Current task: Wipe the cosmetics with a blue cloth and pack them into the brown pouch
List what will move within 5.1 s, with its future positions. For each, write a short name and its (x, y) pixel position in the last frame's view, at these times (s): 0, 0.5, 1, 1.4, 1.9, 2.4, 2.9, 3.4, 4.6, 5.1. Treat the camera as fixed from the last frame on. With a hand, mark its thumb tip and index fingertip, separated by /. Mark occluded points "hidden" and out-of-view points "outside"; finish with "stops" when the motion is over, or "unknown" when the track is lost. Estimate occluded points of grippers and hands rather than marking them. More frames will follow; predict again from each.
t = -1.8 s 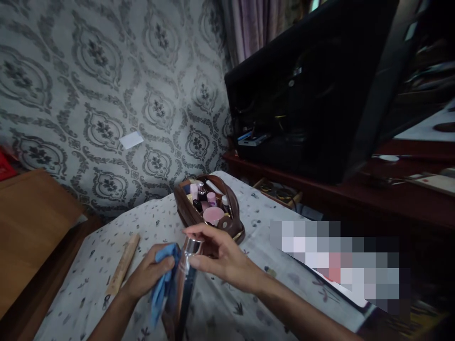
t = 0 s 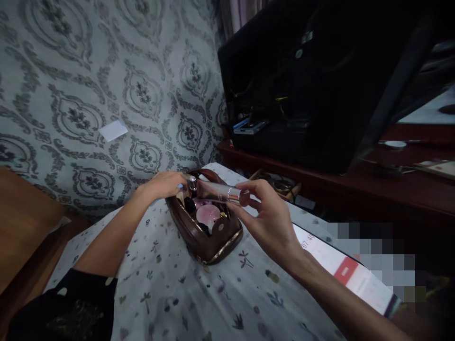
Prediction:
blue cloth: (180, 187) (171, 194) (160, 202) (159, 202) (158, 203) (156, 204) (162, 204) hidden (195, 206) (196, 211)
shiny rose-gold tube: (219, 193) (210, 193) (205, 194) (203, 188) (212, 191) (197, 197) (215, 173) (230, 176) (214, 186) (195, 180)
right hand: (231, 200)/(235, 190) (222, 201)/(221, 194) (213, 200)/(211, 193) (210, 193)/(211, 186) (203, 179)/(209, 173) (189, 192)/(189, 182) (204, 161)/(209, 160) (218, 163)/(225, 165) (206, 182)/(207, 183) (198, 187)/(191, 172)

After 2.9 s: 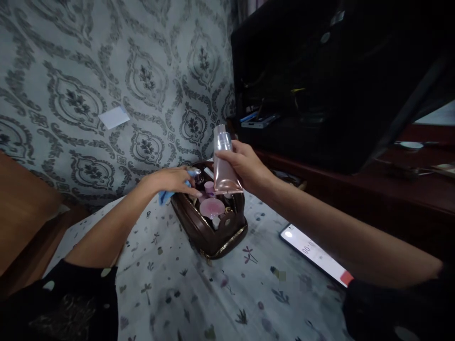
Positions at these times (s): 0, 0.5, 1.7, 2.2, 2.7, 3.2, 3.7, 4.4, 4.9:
blue cloth: (166, 196) hidden (201, 199) (202, 205) (195, 205) (193, 205) (194, 206) (193, 203) (174, 194)
shiny rose-gold tube: (225, 165) (242, 169) (223, 179) (202, 172) (200, 178) (198, 181) (200, 181) (194, 182) (195, 181)
left hand: (201, 194)/(195, 189) (214, 199)/(212, 201) (204, 207)/(213, 204) (199, 213)/(211, 206) (190, 204)/(206, 208) (193, 213)/(197, 210) (187, 206)/(193, 207) (190, 211)/(190, 208) (188, 175)/(190, 169)
right hand: (214, 152)/(219, 151) (230, 155)/(237, 156) (215, 174)/(216, 175) (205, 180)/(198, 164) (201, 184)/(200, 174) (203, 193)/(199, 181) (206, 190)/(201, 181) (201, 196)/(199, 188) (207, 194)/(198, 191)

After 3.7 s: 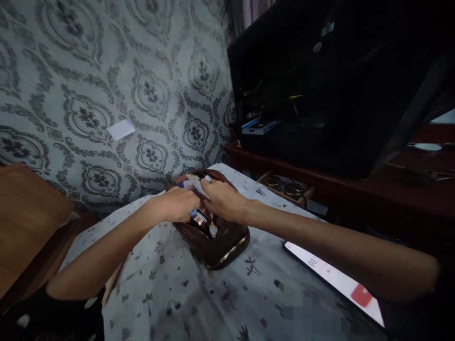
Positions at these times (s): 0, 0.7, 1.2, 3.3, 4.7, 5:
blue cloth: (193, 214) (192, 212) (175, 202) (159, 202) (103, 330) (103, 330)
shiny rose-gold tube: (200, 189) (194, 190) (195, 190) (199, 206) stops
left hand: (186, 214)/(193, 216) (190, 220)/(190, 217) (189, 183)/(191, 177) (180, 183)/(189, 180) (112, 286)/(119, 282) (112, 287)/(120, 283)
right hand: (205, 199)/(201, 189) (201, 204)/(199, 196) (207, 203)/(198, 199) (209, 196)/(204, 202) (208, 200)/(206, 201) (214, 203)/(212, 205)

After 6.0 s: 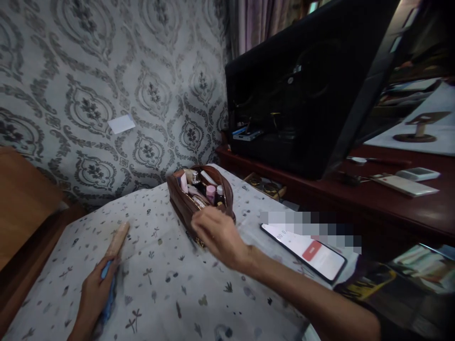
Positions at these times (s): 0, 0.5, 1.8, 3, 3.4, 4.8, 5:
blue cloth: (108, 292) (105, 272) (137, 262) (138, 267) (137, 262) (137, 265) (137, 266)
beige cosmetic tube: (116, 246) (119, 243) (148, 272) (158, 282) stops
left hand: (115, 260)/(115, 258) (120, 245)/(115, 241) (147, 232)/(147, 239) (143, 236)/(146, 241) stops
right hand: (194, 224)/(192, 231) (156, 271)/(152, 274) (142, 318)/(150, 272) (195, 198)/(195, 197) (199, 173)/(201, 172) (197, 183)/(195, 179) (198, 182)/(196, 179)

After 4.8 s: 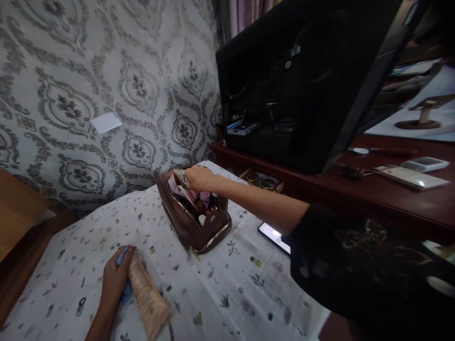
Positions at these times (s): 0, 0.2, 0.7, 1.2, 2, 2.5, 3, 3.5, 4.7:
blue cloth: (125, 279) (125, 280) (125, 281) (124, 280) (175, 214) (165, 226) (157, 234) (159, 227) (167, 202)
beige cosmetic tube: (147, 295) (147, 294) (148, 296) (147, 296) (161, 281) stops
round pink puff: hidden hidden hidden hidden (191, 189) (194, 185) (196, 182) (199, 181) (204, 172)
left hand: (134, 246)/(135, 249) (134, 247)/(135, 249) (133, 247)/(135, 249) (133, 247)/(135, 249) (182, 216)/(192, 208) unknown
right hand: (188, 185)/(187, 180) (189, 184)/(187, 180) (184, 195)/(179, 191) (184, 199)/(182, 196) (192, 180)/(190, 181) (196, 178)/(195, 177) (199, 175)/(197, 175) (202, 172)/(200, 172) (206, 164)/(206, 165)

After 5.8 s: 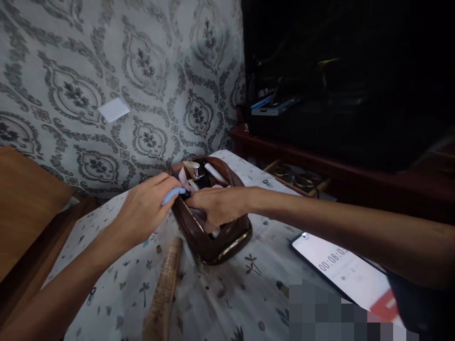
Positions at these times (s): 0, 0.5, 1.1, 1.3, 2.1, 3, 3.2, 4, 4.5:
blue cloth: (171, 195) (172, 194) (169, 196) (158, 195) (148, 274) (139, 310) (136, 308) (105, 334) (112, 338)
beige cosmetic tube: (164, 291) (164, 291) (164, 291) (164, 291) (164, 291) (165, 286) (163, 284) (151, 335) outside
left hand: (176, 190)/(181, 191) (177, 190)/(180, 192) (176, 191)/(179, 192) (164, 192)/(170, 185) (155, 269)/(161, 261) (141, 288)/(149, 277) (138, 286)/(146, 276) (115, 289)/(128, 291) (125, 285)/(117, 306)
right hand: (205, 231)/(195, 222) (200, 227)/(189, 213) (204, 202)/(196, 202) (213, 175)/(211, 184) (201, 182)/(200, 182) (152, 272)/(159, 245) (150, 275)/(159, 251) (121, 319)/(126, 326) outside/(130, 330)

